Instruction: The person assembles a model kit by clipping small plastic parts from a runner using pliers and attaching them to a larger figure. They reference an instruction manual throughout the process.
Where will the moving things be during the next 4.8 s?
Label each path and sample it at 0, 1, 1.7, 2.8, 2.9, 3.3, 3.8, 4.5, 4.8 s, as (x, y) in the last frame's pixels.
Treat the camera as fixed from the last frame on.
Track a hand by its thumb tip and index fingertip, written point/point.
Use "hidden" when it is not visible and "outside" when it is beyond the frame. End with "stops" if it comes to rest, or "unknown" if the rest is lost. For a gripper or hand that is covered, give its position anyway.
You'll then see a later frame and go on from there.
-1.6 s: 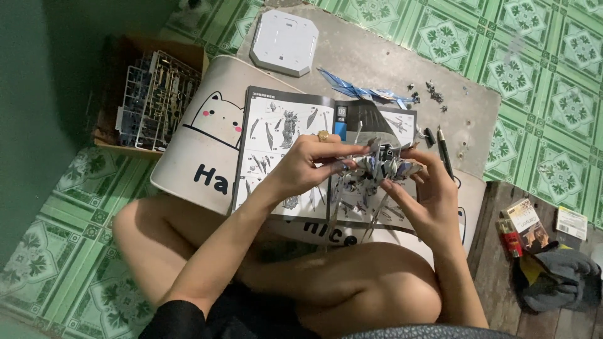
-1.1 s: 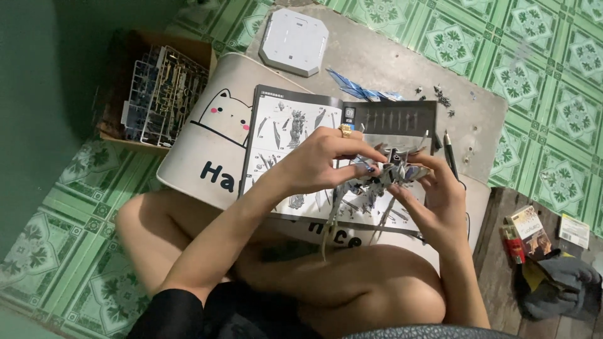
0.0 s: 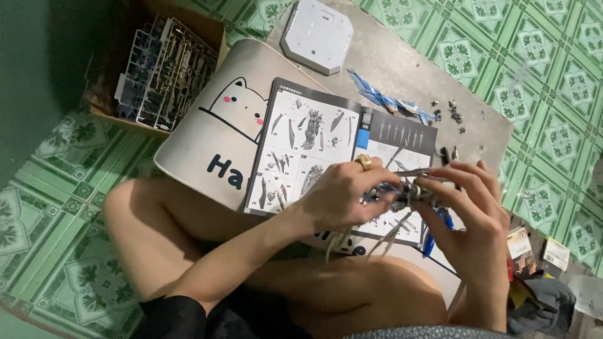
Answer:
white and blue robot model figure: (407, 193) (425, 242) (407, 269) (391, 270) (391, 270) (383, 276) (384, 257) (389, 251) (394, 249)
left hand: (390, 195)/(397, 183) (391, 240)/(405, 226) (421, 243)/(395, 236) (389, 228)/(408, 222) (388, 234)/(412, 224) (398, 238)/(398, 232) (390, 224)/(396, 220) (405, 209)/(415, 196) (399, 221)/(394, 216)
right hand: (413, 206)/(419, 186) (472, 243)/(462, 231) (441, 254)/(426, 239) (431, 252)/(416, 232) (430, 250)/(415, 232) (425, 247)/(411, 228) (414, 235)/(403, 220) (422, 227)/(408, 214) (426, 230)/(412, 218)

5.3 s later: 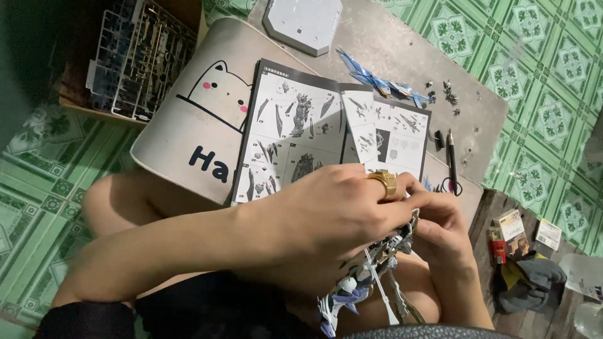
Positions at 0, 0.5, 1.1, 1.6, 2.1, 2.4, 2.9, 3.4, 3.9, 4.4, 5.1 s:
white and blue robot model figure: (379, 258) (359, 276) (355, 273) (364, 264) (369, 249) (400, 225) (387, 206) (376, 197) (387, 193) (384, 178) (382, 177)
left hand: (347, 231)/(371, 227) (386, 216)/(372, 222) (384, 209)/(370, 219) (391, 204)/(377, 212) (390, 197)/(380, 201) (381, 203)/(370, 210) (375, 201)/(367, 196) (359, 197)/(366, 186) (348, 197)/(360, 182) (341, 179)/(352, 166) (343, 182)/(353, 168)
right hand: (416, 226)/(401, 218) (411, 227)/(399, 215) (407, 226)/(396, 210) (410, 223)/(400, 210) (413, 217)/(402, 202) (399, 222)/(395, 205) (393, 210)/(396, 193) (378, 201)/(381, 185) (381, 216)/(404, 169) (411, 194)/(425, 161) (409, 196)/(417, 176)

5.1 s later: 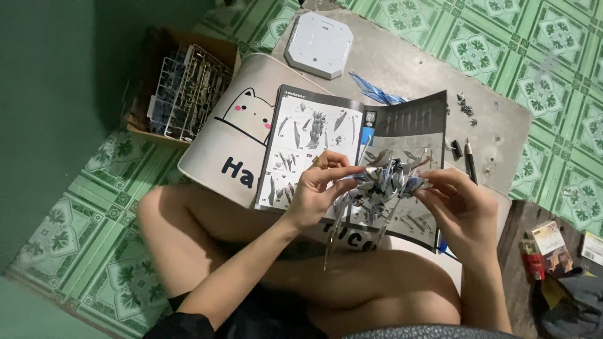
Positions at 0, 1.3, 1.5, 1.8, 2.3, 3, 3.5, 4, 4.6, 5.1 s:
white and blue robot model figure: (389, 179) (391, 180) (394, 178) (386, 163) (354, 136) (355, 138) (336, 139) (336, 144) (330, 150) (332, 144)
left hand: (355, 186)/(362, 172) (364, 189)/(368, 167) (373, 182)/(378, 170) (355, 165)/(364, 151) (328, 140)/(334, 126) (312, 134)/(321, 122) (323, 142)/(325, 123) (327, 145)/(332, 135) (322, 156)/(326, 144) (324, 159)/(327, 134)
right hand: (418, 198)/(423, 178) (408, 202)/(419, 174) (410, 195)/(418, 170) (419, 183)/(420, 153) (385, 155)/(380, 130) (401, 166)/(406, 130) (344, 152)/(337, 118) (340, 136)/(335, 123) (338, 151)/(336, 137) (341, 148)/(338, 125)

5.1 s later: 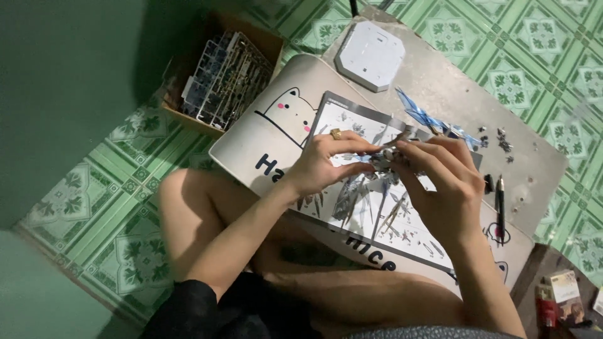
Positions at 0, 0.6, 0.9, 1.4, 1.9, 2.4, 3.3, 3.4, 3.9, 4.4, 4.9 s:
white and blue robot model figure: (386, 160) (410, 163) (412, 164) (414, 167) (416, 161) (412, 164) (419, 167) (419, 166) (422, 163) (431, 171) (442, 178)
left hand: (372, 173)/(380, 149) (384, 165)/(392, 148) (382, 157)/(395, 150) (395, 150)/(401, 138) (400, 145)/(404, 132) (395, 156)/(398, 140) (398, 161)/(412, 143) (395, 159)/(409, 143) (402, 154)/(407, 142) (399, 175)/(415, 160) (303, 168)/(303, 178)
right hand: (395, 166)/(400, 143) (439, 180)/(443, 157) (433, 179)/(435, 167) (441, 170)/(440, 162) (442, 165)/(442, 160) (438, 169)/(443, 159) (446, 185)/(453, 166) (442, 182)/(448, 169) (447, 178)/(447, 165) (453, 200)/(462, 178) (467, 201)/(491, 178)

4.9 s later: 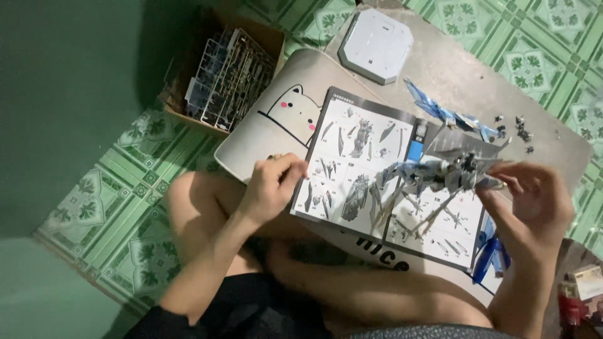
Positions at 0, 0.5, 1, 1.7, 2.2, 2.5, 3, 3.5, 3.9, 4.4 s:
white and blue robot model figure: (454, 172) (448, 177) (444, 179) (451, 178) (460, 182) (526, 182) (486, 196) (472, 178) (469, 178) (475, 179)
left hand: (307, 167)/(308, 176) (329, 217)/(334, 201) (312, 208)/(310, 190) stops
right hand: (481, 196)/(507, 171) (466, 206)/(489, 158) (462, 211)/(478, 166) (474, 200)/(488, 172) (475, 199)/(490, 169) (564, 190)/(578, 184) (533, 196)/(533, 176) (522, 180)/(515, 167) (501, 192)/(514, 171) (511, 200)/(526, 171)

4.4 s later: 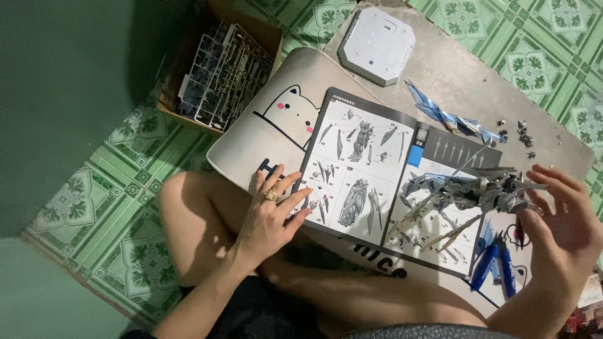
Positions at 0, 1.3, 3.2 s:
blue pointed model wing piece: (455, 121) (456, 124) (513, 195)
left hand: (308, 211)/(311, 190) (307, 211)/(306, 192) (304, 218)/(307, 202)
right hand: (522, 212)/(541, 184) (479, 135)/(473, 118) (523, 250)/(518, 228)

